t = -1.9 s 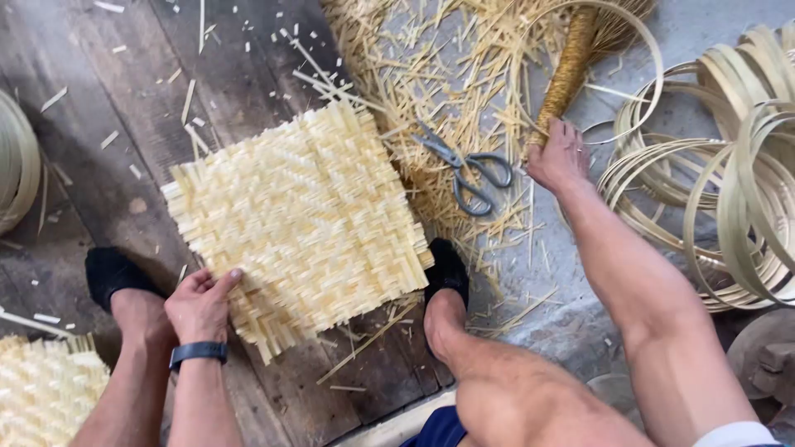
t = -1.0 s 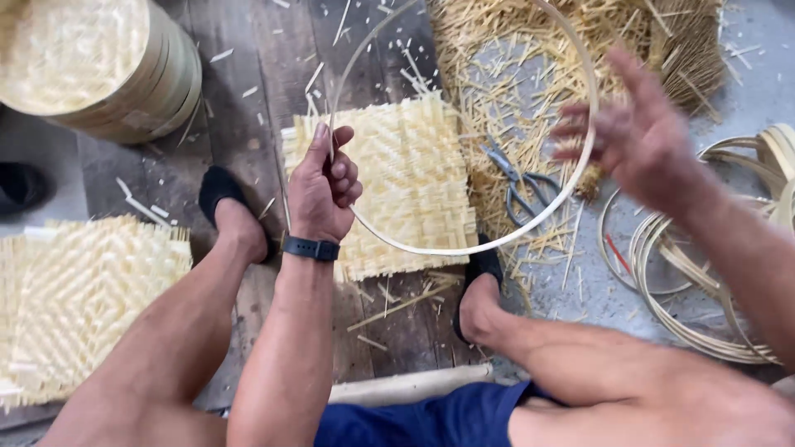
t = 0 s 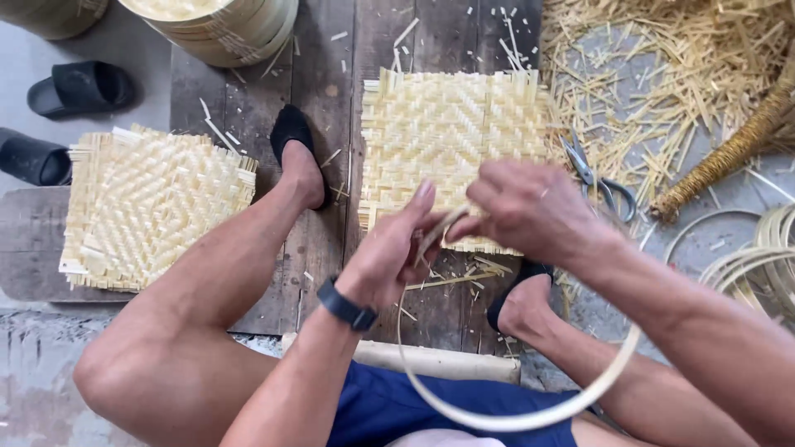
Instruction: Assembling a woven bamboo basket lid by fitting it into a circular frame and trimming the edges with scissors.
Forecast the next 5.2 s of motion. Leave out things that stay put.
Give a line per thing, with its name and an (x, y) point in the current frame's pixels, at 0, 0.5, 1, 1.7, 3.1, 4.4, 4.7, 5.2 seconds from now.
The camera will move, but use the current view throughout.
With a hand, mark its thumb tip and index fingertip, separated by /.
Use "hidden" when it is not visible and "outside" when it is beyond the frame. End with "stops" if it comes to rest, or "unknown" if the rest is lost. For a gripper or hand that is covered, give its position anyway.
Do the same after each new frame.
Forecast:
thin bamboo hoop: (522, 317) (505, 327) (501, 204) (485, 185) (451, 170) (475, 162) (467, 172) (463, 172)
woven bamboo mat: (453, 155) (453, 155) (453, 155) (453, 155) (453, 155) (476, 155) (469, 161) (466, 162)
left hand: (421, 181)/(458, 231) (386, 198)/(399, 266) (358, 143)/(392, 166) (372, 114)/(376, 143) (375, 172)/(369, 162) (479, 87)/(473, 88) (466, 98)/(463, 97) (463, 100)/(462, 95)
right hand: (459, 239)/(493, 205) (405, 259)/(441, 246) (590, 110)/(579, 136) (603, 146)/(592, 122) (523, 176)/(531, 170) (429, 250)/(437, 195) (424, 246)/(431, 197) (415, 254)/(426, 201)

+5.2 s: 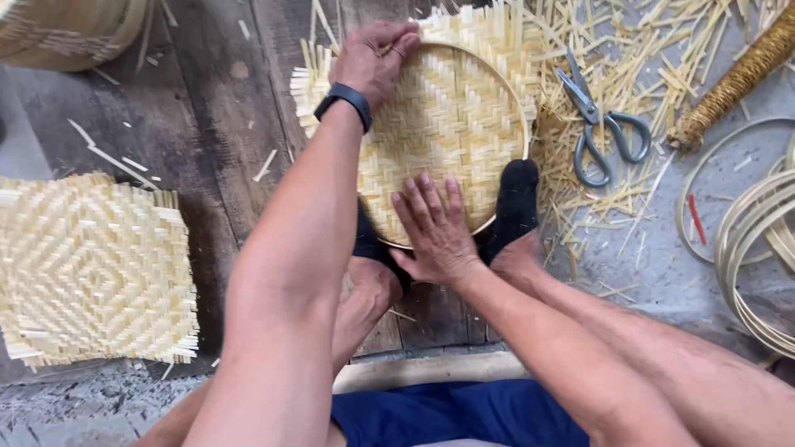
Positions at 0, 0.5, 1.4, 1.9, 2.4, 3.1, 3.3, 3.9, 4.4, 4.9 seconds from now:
thin bamboo hoop: (435, 144) (436, 153) (438, 164) (435, 161) (438, 157) (426, 162) (429, 122) (436, 161) (407, 151) (406, 168)
woven bamboo mat: (435, 139) (439, 147) (442, 155) (439, 154) (440, 154) (428, 164) (435, 128) (448, 161) (419, 149) (412, 169)
round wooden mold: hidden hidden hidden hidden hidden hidden hidden (438, 161) (407, 151) (406, 168)
metal scissors: (598, 122) (598, 122) (598, 122) (598, 122) (598, 122) (598, 122) (598, 122) (583, 133) (584, 148) (544, 175)
left hand: (417, 39)/(416, 29) (430, 35)/(424, 36) (430, 41)/(410, 67) (428, 35)/(413, 68) (351, 80)/(357, 99) (303, 140)/(330, 149) (256, 139)/(300, 120) (445, 229)/(439, 96) (461, 164)/(364, 95) (468, 169)/(361, 118)
right hand: (394, 251)/(393, 193) (443, 69)/(452, 37) (492, 69)/(493, 101) (509, 69)/(498, 108) (547, 58)/(538, 102) (539, 129)/(507, 139) (600, 106)/(559, 123) (575, 156)/(597, 134) (590, 179)/(589, 168) (518, 207)/(527, 215)

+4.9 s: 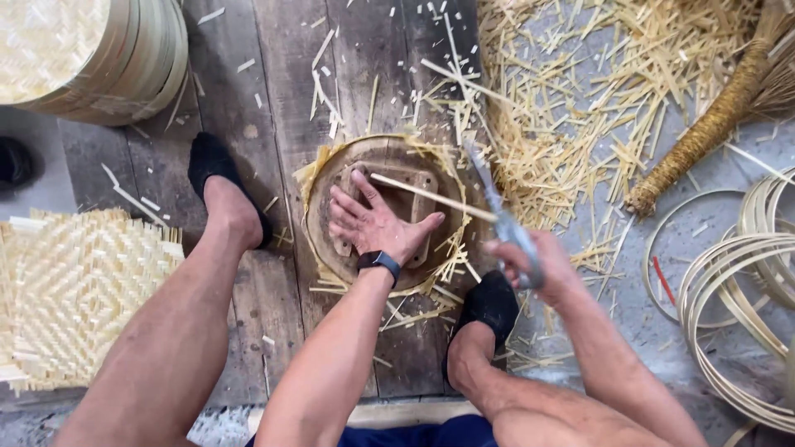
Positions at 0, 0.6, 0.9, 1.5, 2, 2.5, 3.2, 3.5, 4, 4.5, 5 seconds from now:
thin bamboo hoop: (385, 215) (382, 213) (396, 219) (400, 209) (402, 202) (403, 209) (405, 217) (408, 222) (409, 221) (408, 215) (408, 210)
woven bamboo mat: (385, 215) (382, 213) (396, 219) (400, 209) (402, 202) (403, 209) (405, 217) (408, 222) (409, 221) (408, 215) (408, 210)
round wooden mold: (385, 215) (382, 213) (396, 219) (400, 209) (402, 202) (403, 209) (405, 217) (408, 222) (409, 221) (408, 215) (408, 210)
metal scissors: (507, 223) (532, 235) (539, 228) (500, 211) (518, 196) (533, 194) (515, 213) (492, 195) (488, 189) (489, 181) (495, 182)
left hand: (440, 217)/(348, 173) (449, 248)/(413, 228) (440, 273)/(420, 241) (451, 234)/(419, 195) (433, 261)/(429, 206) (419, 272)/(433, 220) (457, 233)/(420, 180) (456, 239)/(415, 180) (449, 258)/(426, 189) (437, 262)/(439, 192) (439, 269)/(440, 196)
right hand: (484, 251)/(493, 258) (512, 256)/(522, 263) (523, 240)/(540, 246) (512, 227)/(524, 222) (528, 211)/(538, 209) (534, 211)/(548, 212) (523, 224)/(528, 223) (502, 214)/(522, 197) (503, 206)/(520, 187) (506, 194)/(523, 189) (498, 203)/(526, 175)

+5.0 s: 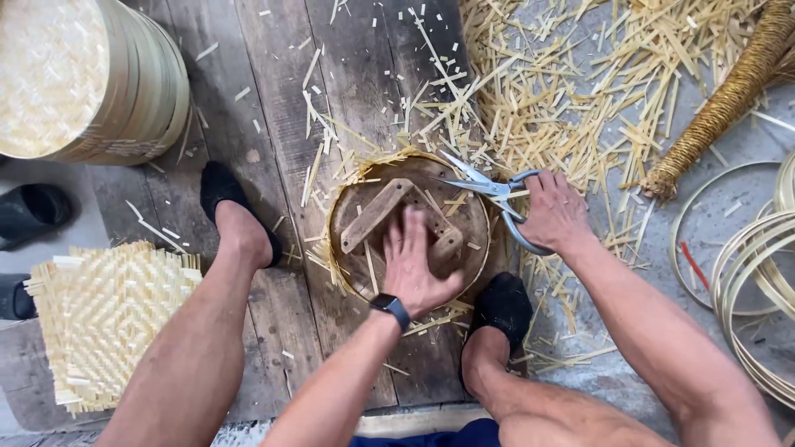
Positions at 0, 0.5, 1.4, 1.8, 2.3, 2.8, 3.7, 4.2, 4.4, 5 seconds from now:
thin bamboo hoop: (409, 231) (404, 235) (412, 253) (407, 243) (410, 246) (406, 244) (399, 246) (398, 246) (398, 244) (392, 236)
woven bamboo mat: (409, 231) (404, 235) (412, 253) (407, 243) (410, 246) (406, 244) hidden hidden hidden hidden
round wooden mold: (409, 231) (404, 235) (412, 253) (407, 243) (410, 246) (406, 244) (399, 246) (398, 246) (398, 244) (392, 236)
metal scissors: (499, 191) (513, 195) (505, 214) (511, 206) (496, 196) (488, 193) (493, 205) (482, 206) (485, 199) (506, 182)
left hand: (447, 287)/(438, 214) (461, 242)/(402, 205) (462, 282)/(423, 224) (446, 288)/(425, 224) (430, 302)/(434, 233) (473, 233)/(397, 205) (454, 258)/(407, 201) (449, 256)/(405, 205) (444, 265)/(412, 207) (421, 284)/(432, 224)
right hand: (501, 213)/(528, 181) (521, 212)/(539, 199) (506, 230)/(536, 213) (517, 220)/(539, 210) (497, 209)/(525, 190) (495, 212)/(527, 188) (515, 217)/(519, 212) (490, 228)/(521, 198) (502, 210)/(527, 204) (519, 199)/(536, 193)

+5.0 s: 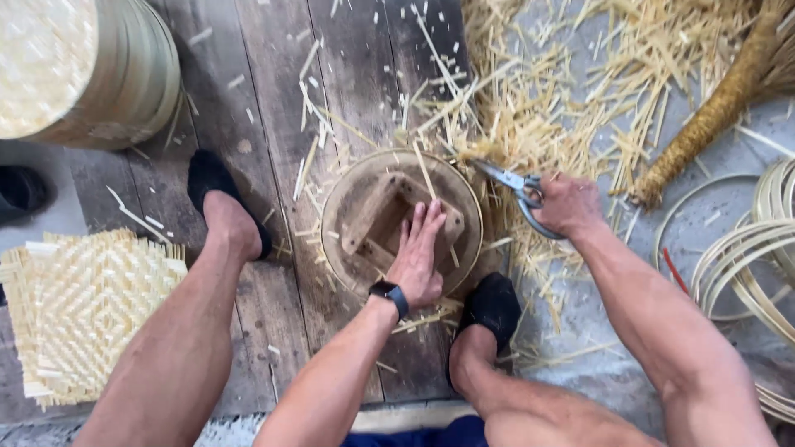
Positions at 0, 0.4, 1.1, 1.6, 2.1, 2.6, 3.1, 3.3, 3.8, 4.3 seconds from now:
thin bamboo hoop: (401, 230) (407, 237) (410, 240) (417, 245) (421, 242) (428, 239) (422, 238) (425, 231) (424, 223) (426, 213)
round wooden mold: (401, 230) (407, 237) (410, 240) (417, 245) (421, 242) (429, 242) (423, 240) (424, 233) (424, 225) (426, 215)
metal scissors: (518, 184) (487, 185) (495, 194) (597, 296) (592, 129) (577, 179) stops
left hand: (427, 280)/(443, 220) (423, 287)/(449, 233) (418, 297)/(450, 266) (421, 304)/(455, 279) (440, 303)/(457, 277) (473, 164)/(452, 180) (441, 148)/(421, 156) (370, 182)/(363, 180) (349, 217)/(340, 218) (353, 245)/(348, 253)
right hand: (528, 202)/(544, 197) (501, 201)/(520, 196) (512, 208)/(525, 207) (597, 304)/(606, 301) (578, 156)/(593, 170) (494, 234)/(501, 232) (493, 238)/(502, 236) (489, 251)/(502, 242) (488, 249)/(500, 240) (497, 237)/(508, 226)

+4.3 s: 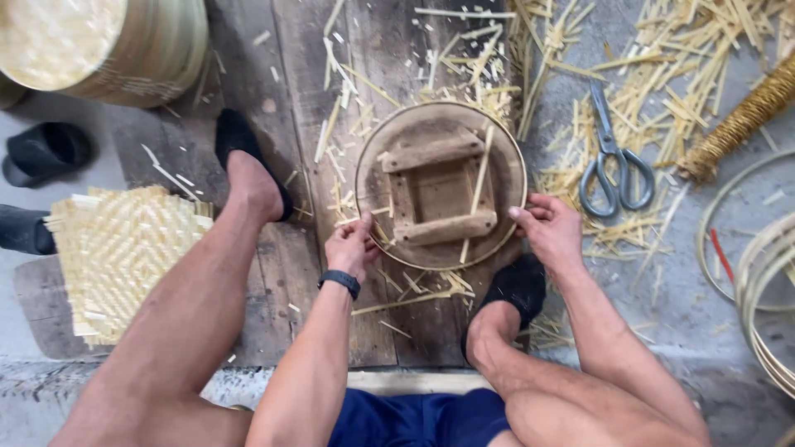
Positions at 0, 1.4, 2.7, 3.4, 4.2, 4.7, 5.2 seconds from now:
thin bamboo hoop: (441, 185) (368, 170) (350, 105) (40, 32) (69, 34) stops
woven bamboo mat: hidden (368, 170) (350, 105) (40, 32) (70, 35) stops
round wooden mold: (441, 187) (496, 228) (498, 262) (457, 215) (463, 213) (433, 190) (433, 190)
woven bamboo mat: (127, 258) (127, 258) (127, 258) (127, 258) (127, 258) (162, 289) (272, 248)
thin bamboo offcut strip: (477, 192) hidden hidden (543, 286) (536, 289) (510, 274) hidden
left hand: (367, 217)/(363, 226) (291, 200)/(316, 190) (432, 161)/(425, 135) (116, 94)/(124, 83) (185, 177)/(141, 133) (232, 303)/(228, 304) unknown
right hand: (515, 209)/(529, 198) (587, 202)/(534, 179) (578, 241)/(538, 228) (559, 231)/(528, 224) (532, 239)/(524, 236) (529, 280)/(524, 269) (559, 208)/(551, 200)

